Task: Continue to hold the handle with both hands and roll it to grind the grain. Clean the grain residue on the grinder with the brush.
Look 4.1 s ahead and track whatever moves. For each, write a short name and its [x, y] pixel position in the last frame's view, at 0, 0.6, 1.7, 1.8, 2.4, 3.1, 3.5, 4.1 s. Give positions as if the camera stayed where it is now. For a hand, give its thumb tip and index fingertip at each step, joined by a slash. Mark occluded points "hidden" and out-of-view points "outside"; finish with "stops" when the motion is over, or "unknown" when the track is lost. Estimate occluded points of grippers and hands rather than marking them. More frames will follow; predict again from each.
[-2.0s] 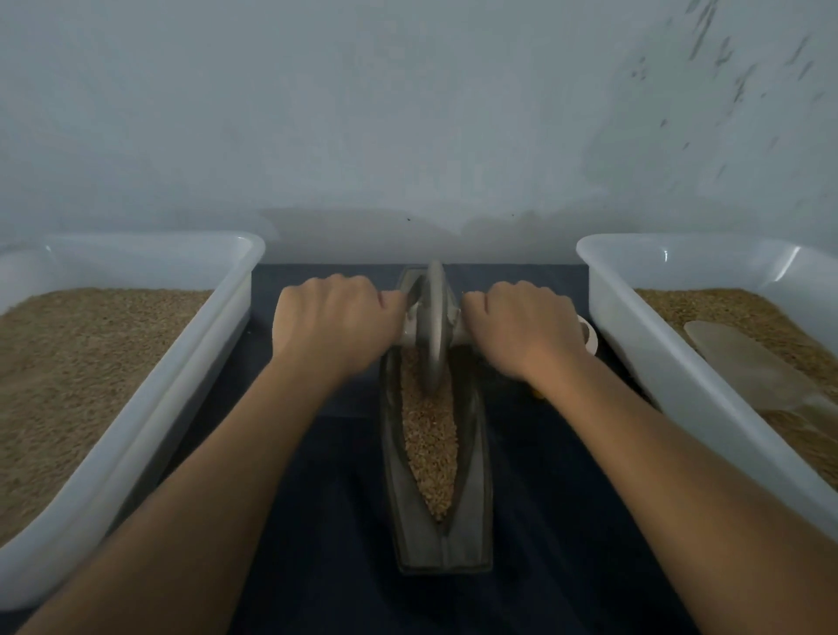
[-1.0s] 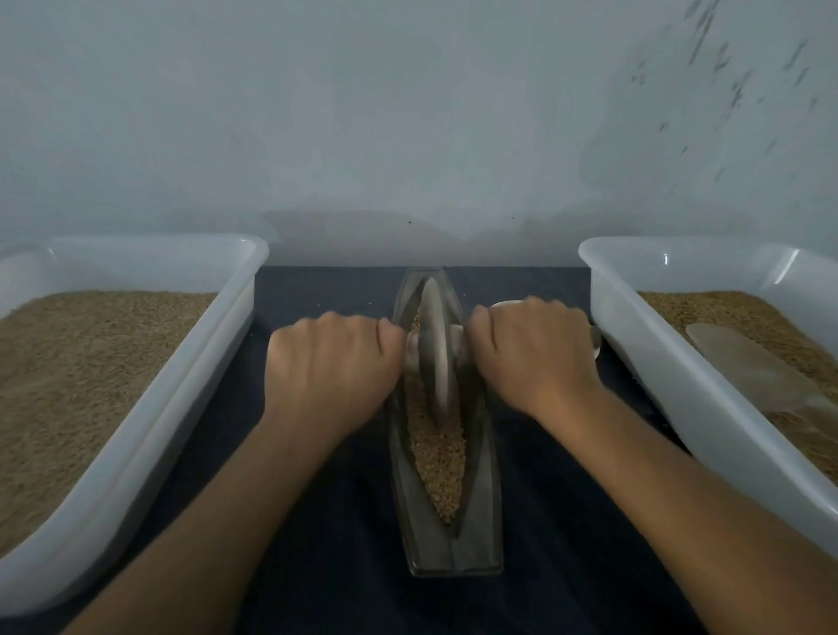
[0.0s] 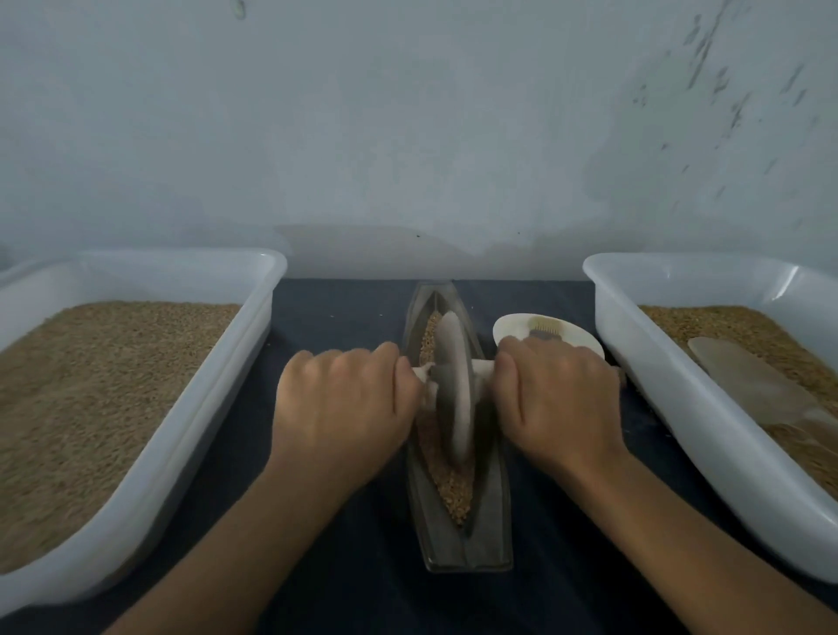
metal grinding wheel with white-wrapped handles: [456, 386] [442, 329] [447, 360] [449, 388] [449, 333] [439, 361] [408, 327] [378, 317]
small orange-handled brush: [546, 384] [546, 384] [546, 384] [546, 384] [546, 384] [546, 367] [547, 360] [506, 280]
left hand: [388, 364]/[374, 406] [398, 317]/[383, 319] [389, 343]/[371, 368] [380, 366]/[365, 407] [408, 302]/[384, 324] [380, 334]/[363, 395] [342, 315]/[345, 378] [314, 322]/[333, 372]
right hand: [507, 349]/[518, 391] [484, 302]/[498, 317] [496, 318]/[510, 367] [498, 344]/[510, 386] [484, 326]/[496, 321] [550, 330]/[558, 318] [526, 392]/[543, 353] [543, 282]/[537, 278]

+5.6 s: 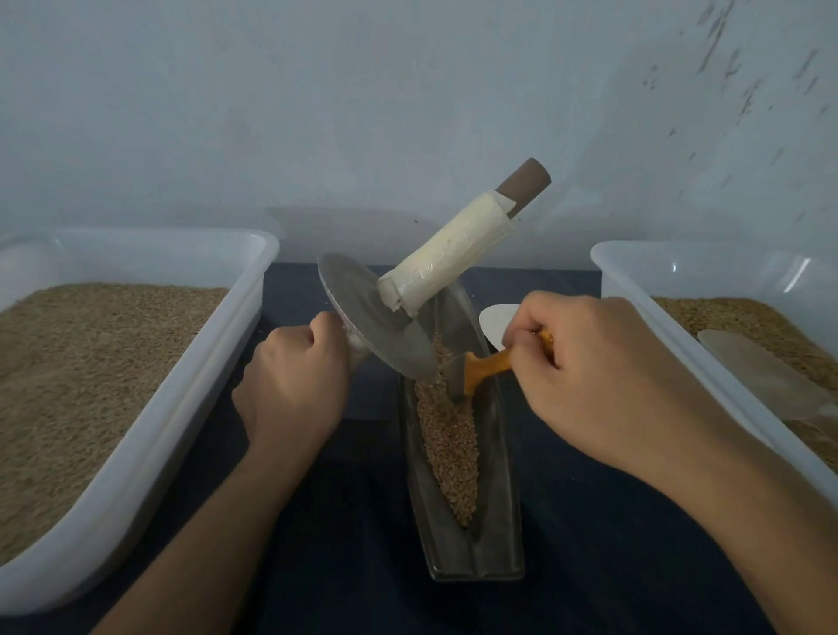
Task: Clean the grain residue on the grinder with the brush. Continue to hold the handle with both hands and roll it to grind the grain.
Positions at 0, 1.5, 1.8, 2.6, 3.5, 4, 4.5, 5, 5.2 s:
metal grinding wheel with white-wrapped handles: [380, 313] [389, 322] [414, 330] [429, 338] [445, 317] [451, 352] [454, 344] [439, 323] [445, 321]
small orange-handled brush: [498, 363] [540, 314] [594, 289] [563, 397] stops
left hand: [315, 314]/[327, 371] [323, 317]/[334, 377] [351, 320]/[352, 379] [361, 313]/[351, 372] [405, 290]/[382, 326] [387, 328]/[370, 345] [400, 311]/[377, 329] [400, 297]/[375, 331] [406, 299]/[386, 330]
right hand: [519, 330]/[511, 353] [582, 290]/[558, 309] [611, 302]/[608, 303] [623, 324]/[607, 331] [514, 295]/[520, 310] [530, 314]/[539, 360] [521, 321]/[532, 336] [505, 282]/[520, 315] [510, 305]/[521, 314]

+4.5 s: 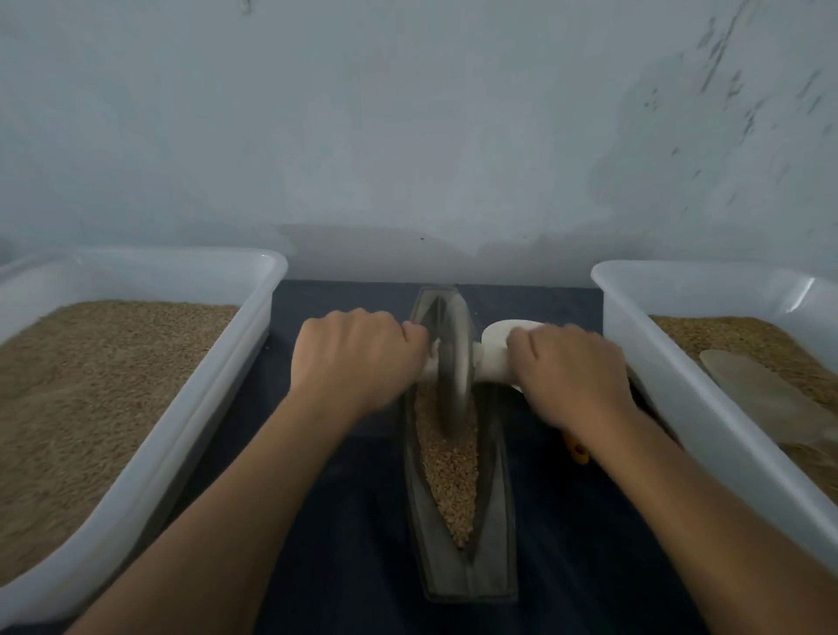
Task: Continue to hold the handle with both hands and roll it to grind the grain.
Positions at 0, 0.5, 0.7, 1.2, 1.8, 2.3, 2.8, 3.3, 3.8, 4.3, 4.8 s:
metal grinding wheel with white-wrapped handles: [454, 363] [441, 342] [447, 340] [450, 372] [449, 366] [450, 340] [453, 384] [449, 338] [456, 384] [449, 349] [448, 364]
left hand: [402, 331]/[380, 348] [403, 316]/[379, 349] [409, 318]/[389, 348] [387, 359]/[376, 362] [396, 345]/[381, 356] [397, 319]/[380, 355] [387, 345]/[379, 383] [390, 326]/[383, 325] [383, 348]/[376, 386] [395, 328]/[384, 335] [389, 349]/[379, 356]
right hand: [521, 341]/[532, 356] [505, 302]/[521, 334] [511, 324]/[522, 333] [521, 345]/[531, 367] [511, 349]/[522, 347] [517, 337]/[514, 335] [532, 343]/[547, 396] [514, 308]/[523, 333] [539, 346]/[548, 405] [521, 313]/[527, 338] [514, 333]/[534, 360]

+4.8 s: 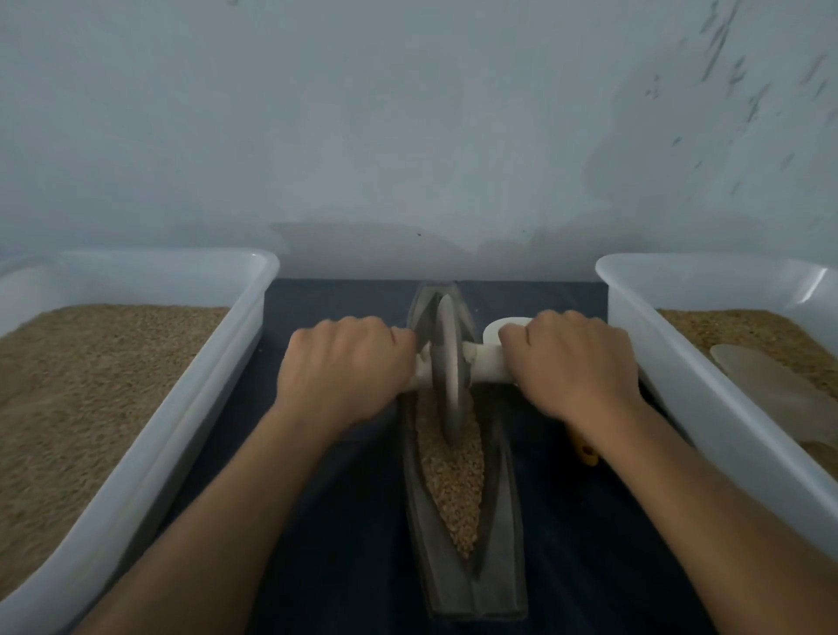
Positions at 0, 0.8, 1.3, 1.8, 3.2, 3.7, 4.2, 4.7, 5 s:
metal grinding wheel with white-wrapped handles: [449, 365] [454, 390] [446, 337] [459, 394] [448, 337] [450, 389] [446, 343] [458, 388] [451, 380]
left hand: [387, 351]/[376, 358] [383, 355]/[364, 403] [408, 309]/[387, 344] [385, 351]/[369, 411] [400, 318]/[380, 349] [369, 354]/[359, 413] [389, 321]/[380, 324] [379, 352]/[366, 412] [386, 351]/[364, 389]
right hand: [517, 331]/[538, 359] [539, 347]/[549, 400] [517, 333]/[510, 328] [549, 350]/[555, 416] [513, 321]/[516, 322] [534, 343]/[549, 404] [509, 302]/[530, 335] [546, 348]/[554, 407] [534, 335]/[548, 393]

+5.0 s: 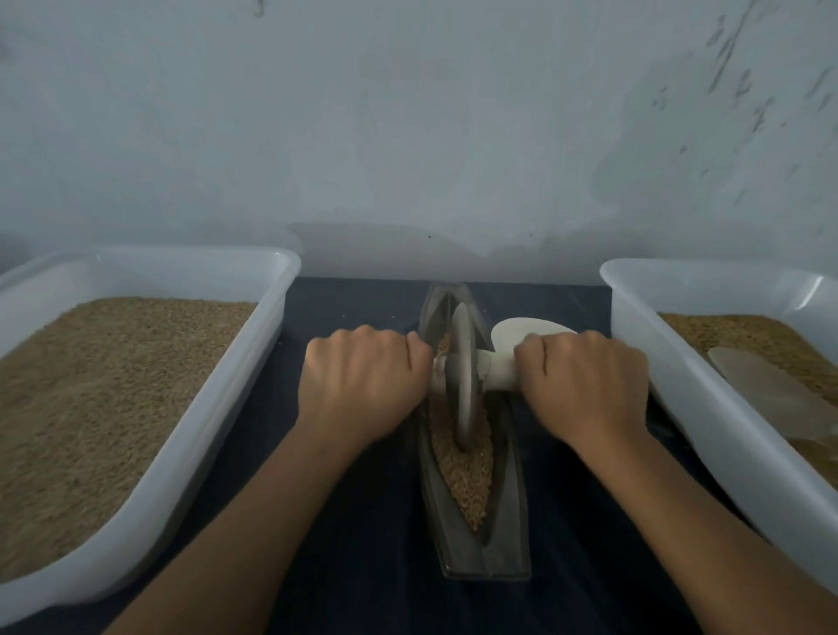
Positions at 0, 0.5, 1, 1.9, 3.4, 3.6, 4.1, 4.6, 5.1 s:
metal grinding wheel with white-wrapped handles: [462, 373] [460, 346] [464, 382] [463, 385] [458, 340] [463, 377] [463, 342] [463, 372] [457, 341]
left hand: [402, 345]/[381, 380] [408, 324]/[395, 334] [398, 351]/[386, 386] [386, 363]/[384, 393] [408, 321]/[394, 326] [394, 343]/[385, 383] [414, 311]/[395, 323] [388, 343]/[382, 377] [411, 316]/[396, 322]
right hand: [540, 333]/[553, 388] [518, 318]/[537, 346] [544, 340]/[554, 396] [542, 341]/[549, 388] [521, 304]/[534, 332] [540, 336]/[546, 386] [526, 312]/[539, 337] [539, 332]/[551, 387] [519, 308]/[535, 339]

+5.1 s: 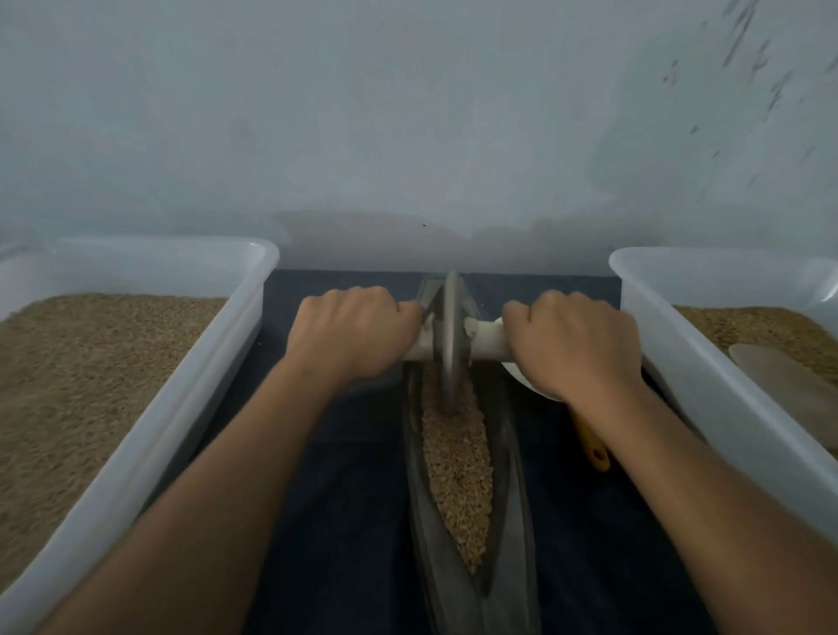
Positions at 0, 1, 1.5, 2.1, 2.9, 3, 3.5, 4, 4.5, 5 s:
metal grinding wheel with white-wrapped handles: [452, 340] [454, 339] [456, 375] [456, 337] [456, 358] [459, 341] [459, 390] [459, 330] [464, 403] [450, 337]
left hand: [400, 313]/[385, 320] [405, 316]/[384, 324] [381, 333]/[377, 378] [401, 300]/[385, 319] [400, 315]/[382, 347] [399, 295]/[385, 317] [384, 342]/[370, 401] [387, 285]/[383, 308] [389, 367]/[373, 416] [385, 315]/[379, 331]
right hand: [521, 304]/[539, 338] [523, 300]/[537, 326] [542, 329]/[557, 388] [518, 297]/[537, 333] [535, 314]/[552, 367] [526, 303]/[542, 336] [552, 343]/[559, 403] [528, 304]/[544, 330] [556, 361]/[559, 410] [521, 295]/[534, 326]

